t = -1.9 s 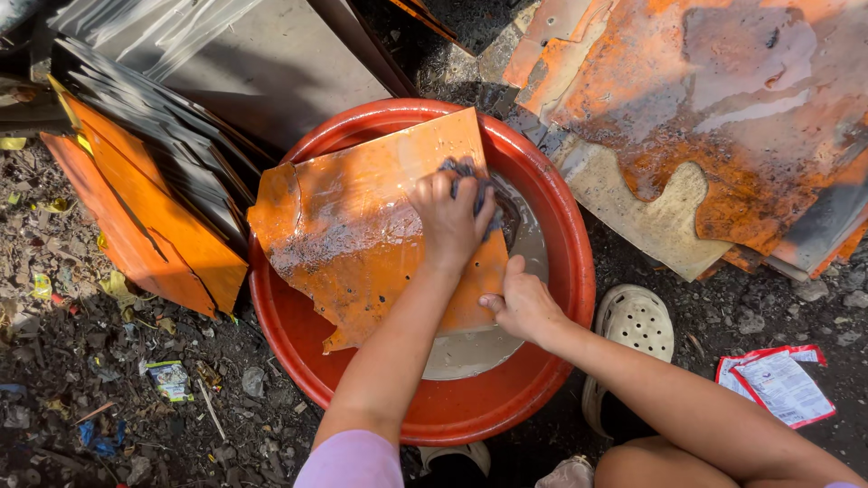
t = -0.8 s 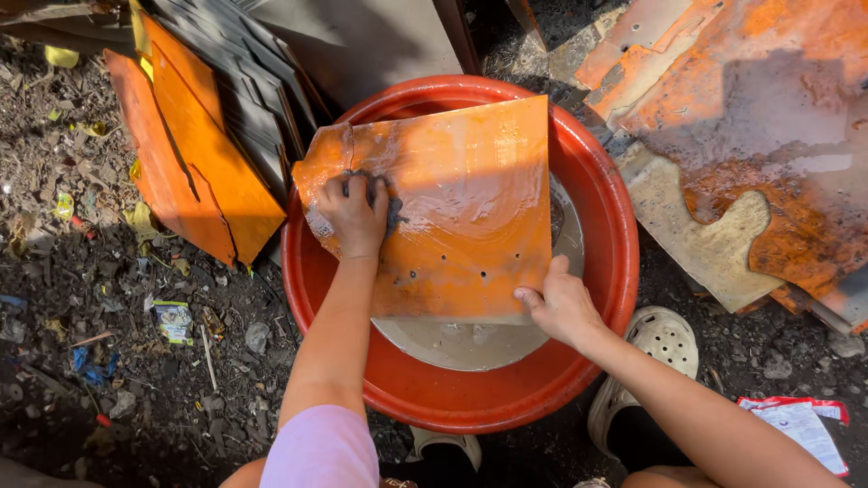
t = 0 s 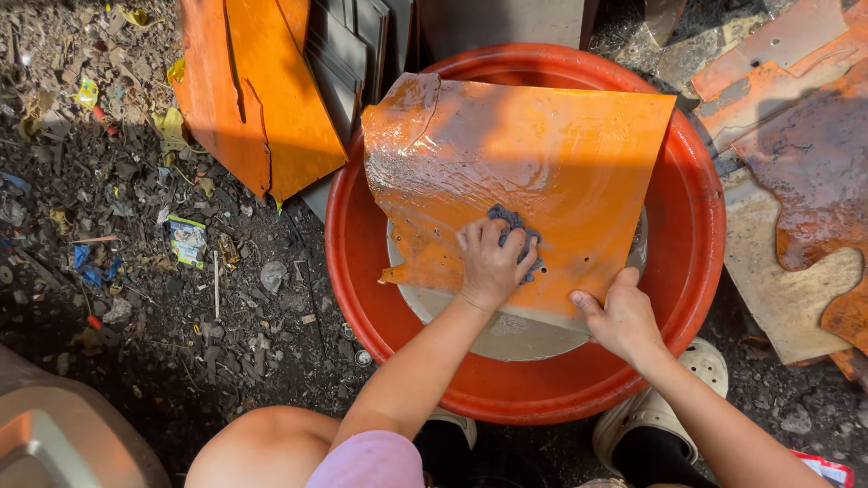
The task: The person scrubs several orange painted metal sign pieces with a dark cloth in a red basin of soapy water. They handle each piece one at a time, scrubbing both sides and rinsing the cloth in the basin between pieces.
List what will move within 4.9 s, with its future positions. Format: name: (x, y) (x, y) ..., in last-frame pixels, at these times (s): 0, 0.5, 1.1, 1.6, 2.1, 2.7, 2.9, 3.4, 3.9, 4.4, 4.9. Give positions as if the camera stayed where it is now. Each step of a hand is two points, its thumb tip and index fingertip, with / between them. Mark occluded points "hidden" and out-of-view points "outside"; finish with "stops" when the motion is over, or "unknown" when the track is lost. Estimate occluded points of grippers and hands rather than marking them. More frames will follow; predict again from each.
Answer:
orange painted sheet with broken edge and small holes: (522, 197) (512, 193) (609, 164) (605, 173) (602, 171) (601, 169) (605, 164) (611, 168) (616, 171) (605, 177) (606, 173)
dark blue-gray cloth: (513, 241) (497, 235) (547, 196) (521, 217) (526, 219) (487, 247) (444, 180) (442, 204) (448, 185) (495, 215) (499, 206)
left hand: (529, 238)/(517, 233) (512, 227)/(499, 225) (569, 198)/(553, 190) (546, 220)/(535, 212) (551, 214)/(537, 209) (506, 245)/(494, 241) (452, 168)/(440, 167) (449, 187)/(435, 187) (461, 174)/(447, 169) (513, 211)/(501, 207) (522, 198)/(509, 190)
right hand: (574, 291)/(615, 289) (570, 289)/(609, 287) (730, 228)/(785, 223) (581, 238)/(577, 197) (583, 236)/(588, 189) (584, 238)/(585, 195) (587, 238)/(589, 195) (599, 237)/(600, 195) (597, 233)/(600, 193) (588, 239)/(590, 197) (583, 236)/(584, 194)

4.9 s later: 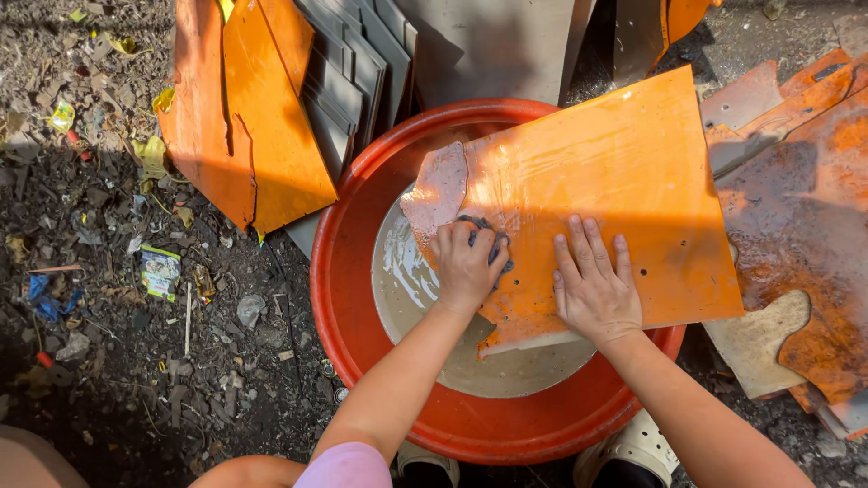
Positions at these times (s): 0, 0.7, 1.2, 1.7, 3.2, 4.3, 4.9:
dark blue-gray cloth: (481, 244) (480, 202) (404, 267) (391, 259) (423, 207) (479, 184) (514, 158)
left hand: (503, 237)/(491, 230) (495, 199)/(482, 196) (399, 251)/(388, 252) (430, 292)/(426, 261) (454, 236)/(442, 217) (502, 191)/(483, 190) (535, 166)/(517, 160)
right hand: (559, 274)/(560, 235) (567, 275)/(569, 237) (571, 273)/(569, 236) (578, 275)/(574, 236) (570, 273)/(564, 236) (571, 273)/(566, 236) (566, 264)/(568, 225)

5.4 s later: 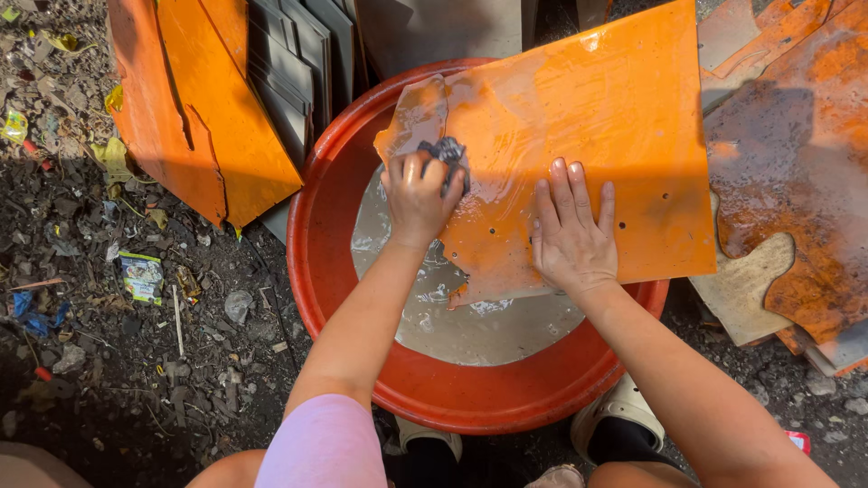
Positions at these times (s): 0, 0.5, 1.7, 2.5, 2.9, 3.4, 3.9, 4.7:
dark blue-gray cloth: (443, 161) (422, 181) (427, 99) (434, 129) (428, 111) (474, 83) (478, 195) (429, 91)
left hand: (458, 173)/(442, 169) (439, 185)/(422, 190) (440, 100)/(425, 95) (449, 131)/(435, 134) (438, 111)/(423, 112) (496, 85)/(483, 81) (489, 209)/(473, 206) (442, 97)/(430, 95)

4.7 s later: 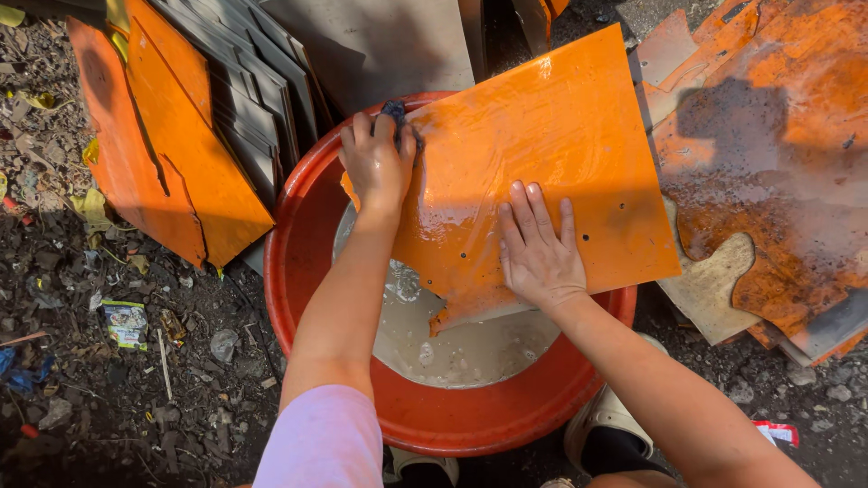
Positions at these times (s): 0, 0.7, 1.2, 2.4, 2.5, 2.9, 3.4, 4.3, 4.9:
orange painted sheet with broken edge and small holes: (518, 183) (519, 180) (525, 178) (516, 190) (515, 190) (518, 171) (514, 174) (504, 167) (500, 169)
dark blue-gray cloth: (395, 123) (444, 221) (391, 200) (435, 249) (468, 240) (481, 238) (541, 249) (526, 263) (560, 217)
left hand: (406, 130)/(394, 129) (462, 230)/(448, 232) (402, 209)/(387, 213) (445, 246)/(421, 243) (479, 251)/(452, 231) (471, 300)/(423, 263) (466, 298)/(443, 267) (465, 288)/(431, 258) (475, 291)/(428, 248)
right hand: (506, 243)/(509, 204) (508, 242)/(511, 201) (510, 234)/(517, 194) (486, 366)/(473, 364) (510, 333)/(495, 325) (480, 321)/(476, 323) (542, 266)/(543, 240) (535, 288)/(514, 276) (560, 215)/(543, 198)

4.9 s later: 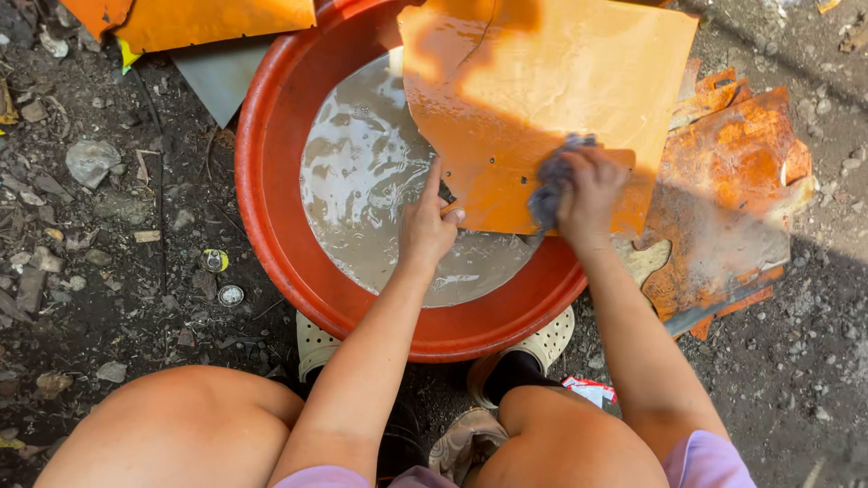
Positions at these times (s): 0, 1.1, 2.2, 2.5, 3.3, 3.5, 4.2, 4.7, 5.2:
orange painted sheet with broken edge and small holes: (545, 111) (528, 122) (513, 113) (512, 116) (523, 111) (541, 112) (542, 118) stops
dark blue-gray cloth: (559, 180) (553, 183) (538, 196) (536, 139) (521, 176) (527, 175) (465, 64) (433, 23) (503, 98)
left hand: (459, 216)/(435, 155) (447, 213)/(417, 167) (426, 205)/(392, 158) (427, 201)/(395, 154) (436, 202)/(397, 157) (515, 215)/(520, 179) (487, 86)/(482, 65) (458, 33)/(450, 26) (519, 121)/(528, 112)
right hand: (567, 177)/(567, 155) (559, 195)/(557, 166) (535, 218)/(537, 191) (526, 161)/(535, 133) (525, 182)/(550, 147) (551, 206)/(564, 177) (541, 180)/(564, 137) (544, 181)/(564, 141) (543, 183)/(566, 143)

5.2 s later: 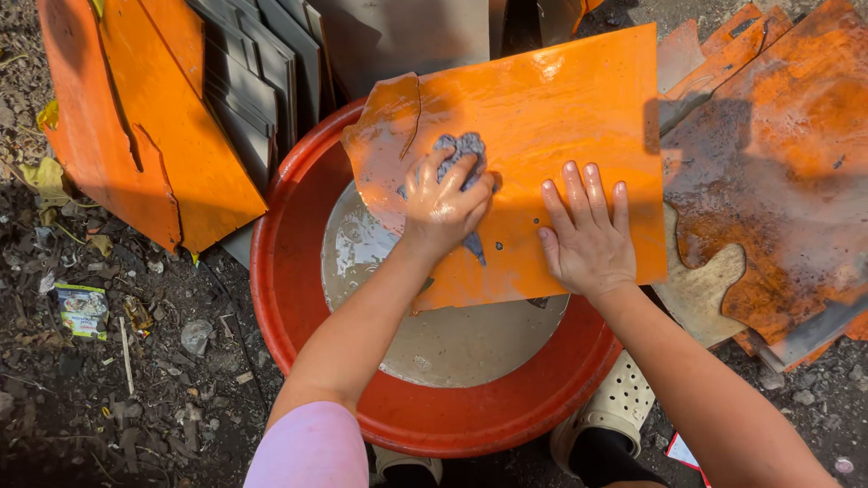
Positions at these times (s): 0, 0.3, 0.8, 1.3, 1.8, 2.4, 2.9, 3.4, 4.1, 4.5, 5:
orange painted sheet with broken edge and small holes: (518, 174) (513, 166) (509, 173) (500, 169) (485, 200) (485, 200) (485, 200) (478, 193) (490, 181) stops
dark blue-gray cloth: (458, 176) (464, 127) (506, 83) (461, 230) (445, 225) (445, 225) (445, 225) (445, 225) (399, 136) (567, 130) (596, 152)
left hand: (486, 187)/(488, 179) (503, 140)/(506, 115) (528, 103)/(533, 79) (474, 248)/(470, 203) (396, 274)/(392, 225) (336, 283)/(347, 242) (380, 235)/(373, 208) (461, 270)/(449, 245) (468, 272)/(435, 253) (473, 268)/(442, 237) (470, 267)/(438, 242)
right hand: (544, 231)/(549, 185) (541, 230)/(545, 186) (548, 229)/(557, 187) (546, 218)/(547, 176) (483, 247)/(469, 197) (549, 247)/(543, 207) (511, 303)/(520, 292) (428, 260)/(427, 251) (411, 166)/(404, 129) (568, 114)/(579, 78) (595, 145)/(600, 122)

